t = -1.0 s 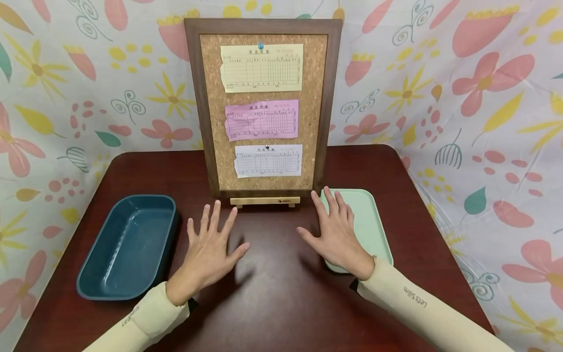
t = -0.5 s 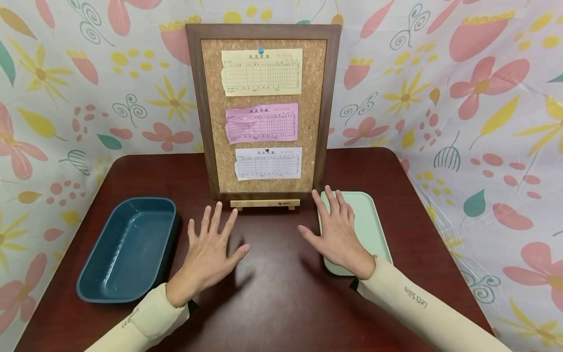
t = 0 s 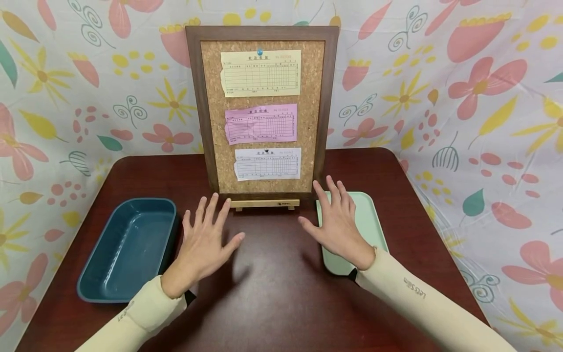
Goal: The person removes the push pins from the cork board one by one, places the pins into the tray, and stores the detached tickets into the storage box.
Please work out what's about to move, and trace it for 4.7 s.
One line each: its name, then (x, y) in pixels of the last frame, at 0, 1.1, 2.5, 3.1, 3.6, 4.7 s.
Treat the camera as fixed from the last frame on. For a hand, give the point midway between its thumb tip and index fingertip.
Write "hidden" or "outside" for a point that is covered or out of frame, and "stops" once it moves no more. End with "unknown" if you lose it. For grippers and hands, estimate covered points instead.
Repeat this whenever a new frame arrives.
left hand: (246, 217) (232, 180) (226, 129) (230, 106) (230, 97) (234, 86)
right hand: (317, 200) (321, 171) (315, 127) (304, 111) (298, 96) (281, 68)

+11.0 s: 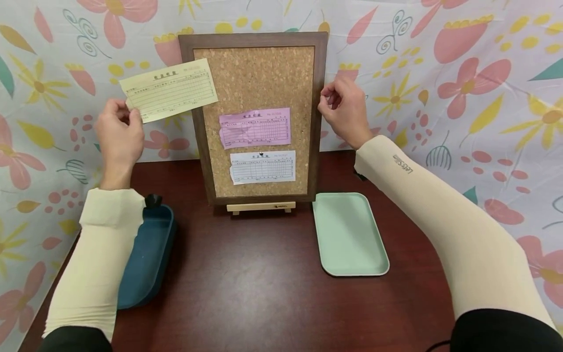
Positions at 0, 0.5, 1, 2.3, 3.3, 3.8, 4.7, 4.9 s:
yellow paper ticket: (170, 90) (144, 105) (127, 124) (123, 218) (153, 244) (158, 238) (161, 245) (146, 246)
left hand: (144, 107) (117, 123) (99, 145) (87, 236) (128, 267) (134, 263) (157, 284) (157, 280)
right hand: (335, 96) (339, 115) (343, 135) (350, 188) (344, 218) (344, 226) (344, 228) (344, 220)

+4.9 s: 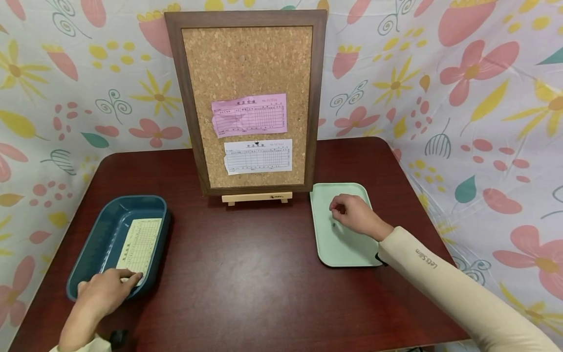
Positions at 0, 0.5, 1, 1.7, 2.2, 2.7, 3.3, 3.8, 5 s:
left hand: (150, 274) (148, 246) (168, 206) (179, 178) (194, 158) (204, 143) (215, 129) (221, 125) (222, 117)
right hand: (341, 212) (336, 195) (331, 182) (322, 173) (313, 150) (296, 136) (273, 116) (261, 104) (258, 99)

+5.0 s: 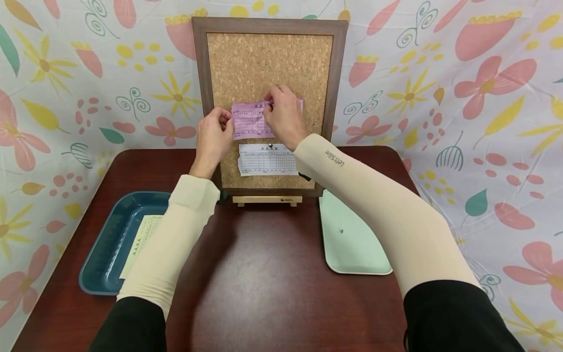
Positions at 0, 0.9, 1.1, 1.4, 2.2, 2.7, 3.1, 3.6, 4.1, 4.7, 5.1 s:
pink paper ticket: (264, 120) (265, 120) (265, 120) (264, 121) (259, 124) (245, 131) (231, 135) (214, 149) (192, 165) (173, 190) (156, 214)
left hand: (240, 119) (239, 118) (240, 119) (240, 119) (229, 124) (213, 130) (198, 136) (176, 152) (147, 172) (124, 202) (105, 224)
right hand: (276, 104) (276, 105) (277, 105) (277, 107) (291, 116) (304, 125) (311, 134) (326, 149) (340, 166) (351, 185) (351, 205)

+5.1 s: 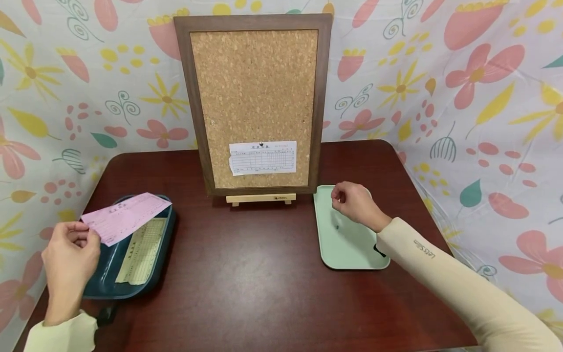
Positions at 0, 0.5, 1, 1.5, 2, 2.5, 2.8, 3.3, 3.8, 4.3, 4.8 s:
pink paper ticket: (126, 217) (131, 240) (136, 237) stops
left hand: (96, 229) (111, 254) (119, 256) (146, 223) (174, 201) (200, 177) (210, 168) (219, 161) (226, 158) (236, 156) (240, 156)
right hand: (344, 201) (343, 216) (344, 222) (345, 213) (342, 190) (329, 171) (324, 160) (320, 142) (299, 146) (276, 143) (270, 144)

